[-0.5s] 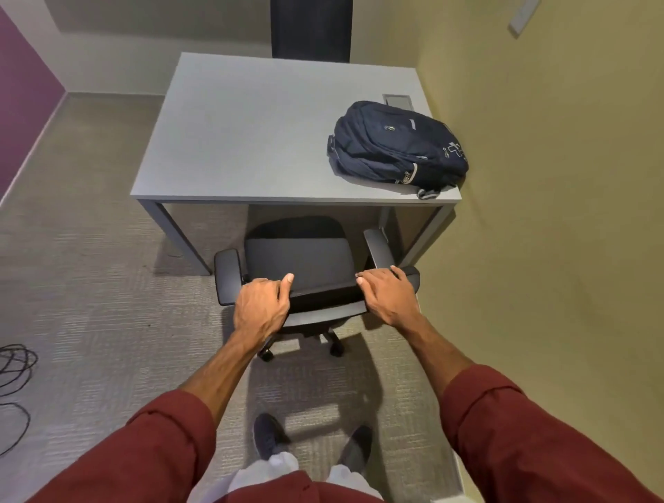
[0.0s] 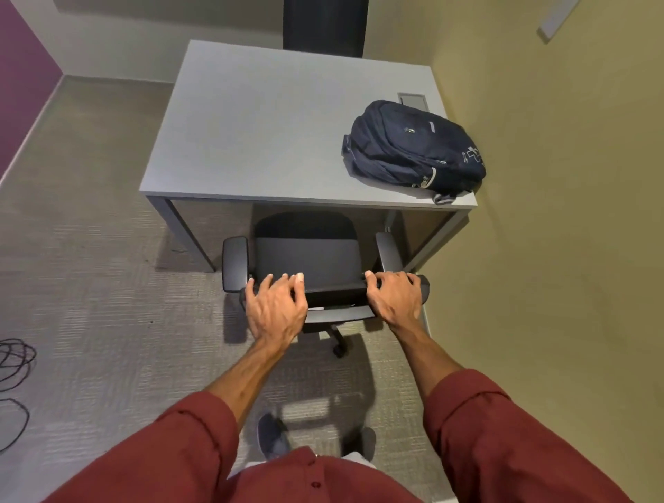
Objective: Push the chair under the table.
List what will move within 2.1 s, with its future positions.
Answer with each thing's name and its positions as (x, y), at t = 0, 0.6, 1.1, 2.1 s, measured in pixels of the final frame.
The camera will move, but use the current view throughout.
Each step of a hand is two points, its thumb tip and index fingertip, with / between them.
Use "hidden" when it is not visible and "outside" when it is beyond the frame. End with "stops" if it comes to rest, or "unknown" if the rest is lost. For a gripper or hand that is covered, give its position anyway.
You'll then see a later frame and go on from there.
black office chair with armrests: (330, 290) (316, 270) (311, 233) (297, 190)
left hand: (299, 278)/(293, 286) (283, 254)/(277, 277) (272, 218)/(271, 239) (265, 173)/(265, 186)
right hand: (373, 273)/(376, 288) (359, 252)/(364, 272) (349, 217)/(353, 239) (333, 177)/(337, 196)

